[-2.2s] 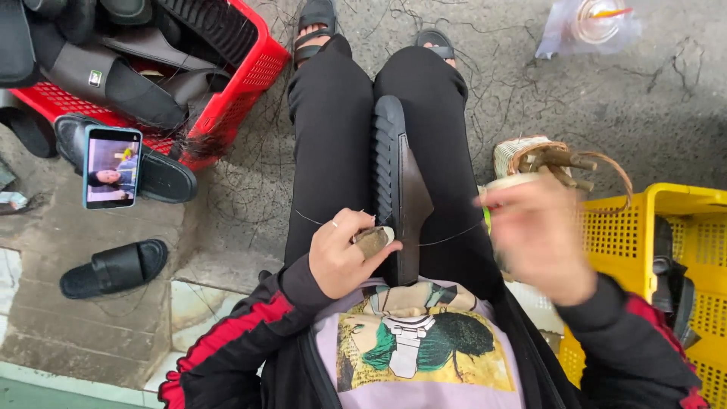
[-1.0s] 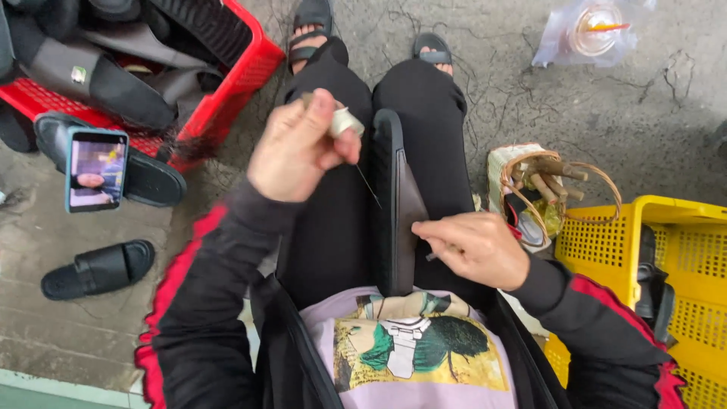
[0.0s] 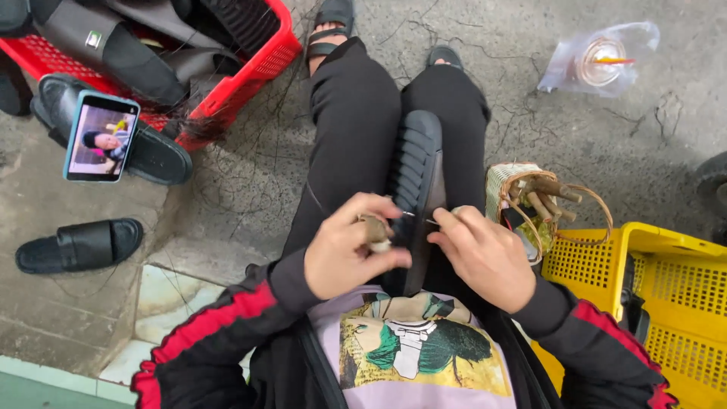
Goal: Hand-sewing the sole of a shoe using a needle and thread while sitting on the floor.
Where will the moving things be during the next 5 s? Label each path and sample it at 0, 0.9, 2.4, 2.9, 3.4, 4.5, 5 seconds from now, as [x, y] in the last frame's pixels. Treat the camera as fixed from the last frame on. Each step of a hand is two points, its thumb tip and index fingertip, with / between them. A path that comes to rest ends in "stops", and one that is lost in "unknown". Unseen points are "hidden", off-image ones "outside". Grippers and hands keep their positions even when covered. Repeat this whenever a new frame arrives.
wooden-handled sewing awl: [438, 224] [451, 234] [664, 274] [476, 263] [460, 223] [435, 217] [465, 266]
black sewing thread: [315, 199] [331, 221] [466, 227] [459, 203] [328, 148] [313, 208] [323, 205]
left hand: [405, 246]/[386, 239] [421, 249]/[415, 250] [406, 246]/[378, 240] [401, 156]/[424, 179] [393, 207]/[396, 158] [401, 222]/[397, 197] [425, 233]/[419, 221]
right hand: [433, 232]/[437, 212] [467, 244]/[452, 231] [653, 254]/[680, 241] [452, 250]/[441, 240] [463, 226]/[433, 209] [439, 226]/[427, 210] [470, 270]/[449, 240]

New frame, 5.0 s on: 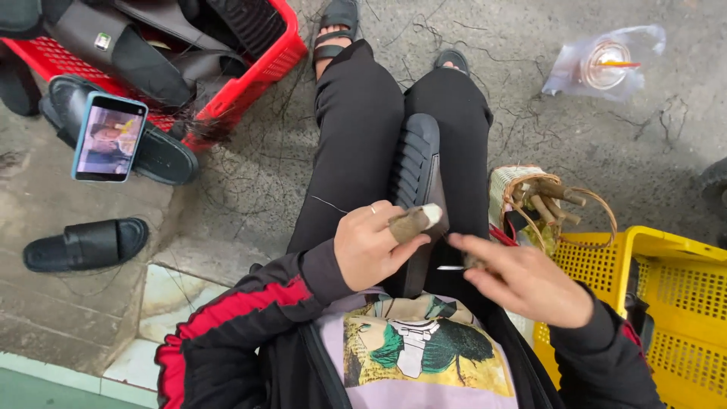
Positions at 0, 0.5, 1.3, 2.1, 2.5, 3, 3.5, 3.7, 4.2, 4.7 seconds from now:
black-soled slide sandal with brown strap: [418, 195] [423, 197] [420, 214] [419, 199] [418, 193] [422, 182] [424, 186] [423, 195] stops
wooden-handled sewing awl: [468, 266] [448, 228] [489, 247] [470, 212] [439, 206] [514, 216] [656, 225] [496, 211] [473, 218] [473, 202]
black sewing thread: [327, 203] [337, 207] [460, 205] [333, 138] [323, 180] [453, 202] [468, 208] [455, 204] [405, 143] [339, 141]
left hand: [428, 233]/[423, 220] [432, 241]/[417, 247] [429, 171]/[440, 198] [417, 220]/[408, 173] [414, 223]/[397, 211] [428, 217]/[423, 189] [418, 227]/[417, 228] [422, 238]/[387, 196] [386, 29]/[415, 69] [417, 212]/[409, 159]
right hand: [473, 270]/[452, 239] [464, 233]/[454, 225] [461, 237]/[450, 229] [465, 215]/[436, 199] [440, 212]/[436, 195] [504, 226]/[465, 203] [617, 217]/[632, 211] [490, 226]/[494, 212] [451, 208]/[438, 204] [470, 206]/[439, 186]

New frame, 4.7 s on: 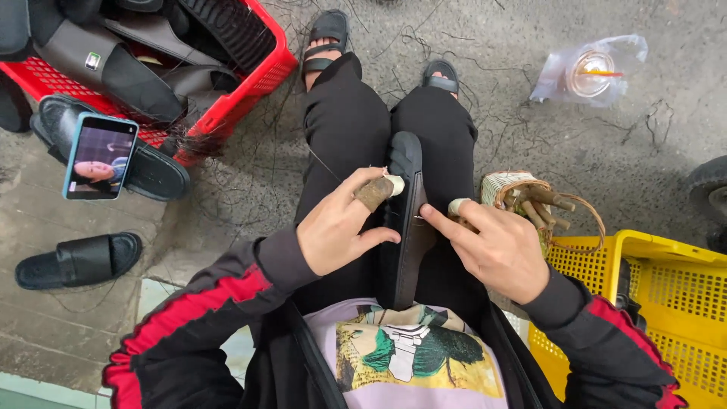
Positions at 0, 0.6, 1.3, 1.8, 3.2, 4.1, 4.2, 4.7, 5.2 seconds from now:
black-soled slide sandal with brown strap: [406, 218] [407, 213] [412, 200] [409, 199] [408, 198] [408, 199] [408, 199] [407, 193] [411, 200]
wooden-handled sewing awl: [457, 223] [429, 219] [441, 228] [445, 224] [463, 203] [433, 204] [433, 204] [441, 213] [446, 214]
black sewing thread: [325, 166] [311, 201] [326, 199] [322, 198] [321, 149] [301, 208] [302, 211] [324, 187] [418, 210]
left hand: [402, 232]/[393, 182] [400, 248]/[385, 235] [422, 226]/[409, 233] [405, 234]/[401, 238] [405, 208]/[396, 166] [392, 210]/[386, 185] [397, 219]/[390, 191] [414, 220]/[406, 228] [412, 225]/[377, 200]
right hand: [454, 226]/[423, 208] [427, 226]/[425, 207] [463, 235]/[442, 221] [464, 231]/[453, 217] [459, 207]/[425, 188] [428, 215]/[421, 195] [436, 213]/[420, 197] [460, 229]/[441, 213] [441, 231]/[439, 187]

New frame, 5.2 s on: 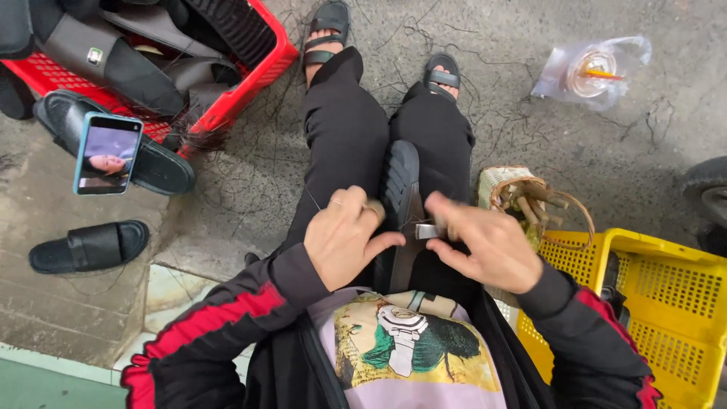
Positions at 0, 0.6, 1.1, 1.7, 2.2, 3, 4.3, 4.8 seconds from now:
wooden-handled sewing awl: [434, 231] [450, 223] [450, 214] [423, 210] [439, 212] [458, 218] [536, 216] [450, 226]
black sewing thread: [409, 225] [375, 167] [440, 172] [441, 171] [440, 173] [426, 210] [440, 208] [383, 161]
left hand: [404, 238]/[372, 212] [343, 83]/[348, 103] [400, 219]/[392, 177] [401, 218]/[382, 187] [396, 221]/[382, 205] [402, 240]/[392, 238] [401, 227]/[378, 200] [367, 65]/[380, 95]
right hand: [429, 245]/[429, 206] [438, 217]/[428, 207] [448, 218]/[416, 202] [424, 215]/[415, 202] [431, 220]/[415, 202] [462, 228]/[447, 228] [556, 244]/[537, 195] [426, 216]/[414, 210]

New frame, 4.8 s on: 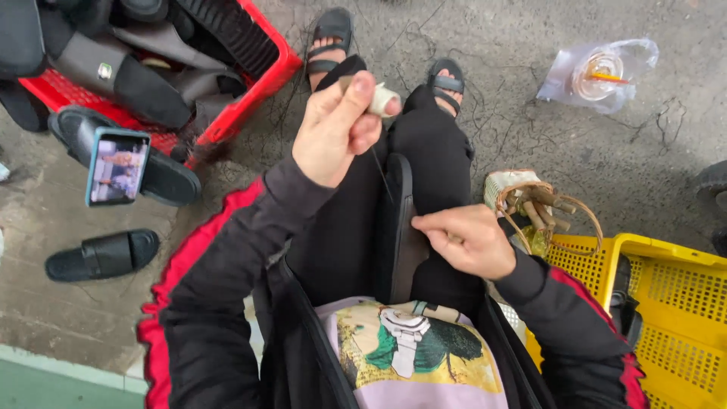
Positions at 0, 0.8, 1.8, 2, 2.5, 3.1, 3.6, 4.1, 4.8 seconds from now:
wooden-handled sewing awl: [452, 237] [450, 218] [445, 249] [430, 226] [431, 227] [475, 244] [455, 208] [424, 204] [463, 218]
black sewing thread: [383, 176] [318, 173] [325, 207] [329, 208] [329, 209] [461, 207] [367, 174] [333, 122] [416, 208]
left hand: [365, 82]/[379, 110] [405, 224]/[398, 187] [412, 223]/[427, 220] [408, 239]/[406, 242] [414, 237]/[405, 240] [393, 204]/[402, 222] [318, 147]/[335, 116] [412, 222]/[395, 183] [404, 210]/[401, 193]
right hand: [429, 227]/[416, 222] [444, 218]/[418, 204] [471, 251]/[441, 234] [447, 233]/[433, 227] [451, 231]/[441, 229] [446, 232]/[437, 229] [453, 207]/[422, 195] [433, 209]/[418, 196] [468, 220]/[435, 196]

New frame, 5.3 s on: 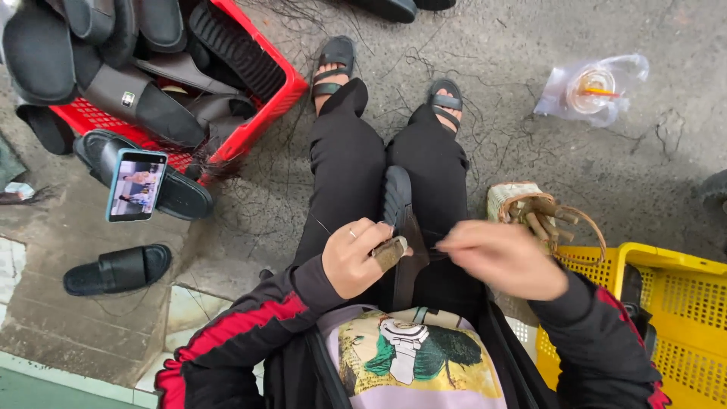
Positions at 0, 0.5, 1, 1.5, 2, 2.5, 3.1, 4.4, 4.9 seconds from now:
wooden-handled sewing awl: [448, 248] [469, 243] [443, 203] [413, 203] [410, 208] [437, 216] [451, 231] [443, 220] [416, 214]
black sewing thread: [432, 236] [432, 187] [371, 187] [320, 175] [303, 228] [420, 222] [419, 212] [335, 149] [311, 191]
left hand: [405, 241]/[402, 243] [397, 227]/[396, 234] [327, 126]/[313, 105] [401, 225]/[391, 190] [380, 222]/[378, 204] [407, 218]/[405, 222] [408, 231]/[366, 226] [408, 227]/[394, 183] [386, 234]/[376, 218]
right hand: [452, 241]/[437, 237] [441, 234]/[431, 230] [436, 206]/[412, 191] [435, 208]/[414, 202] [421, 213]/[407, 196] [460, 223]/[434, 213] [433, 234]/[422, 210] [444, 224]/[417, 209] [419, 221]/[415, 207]

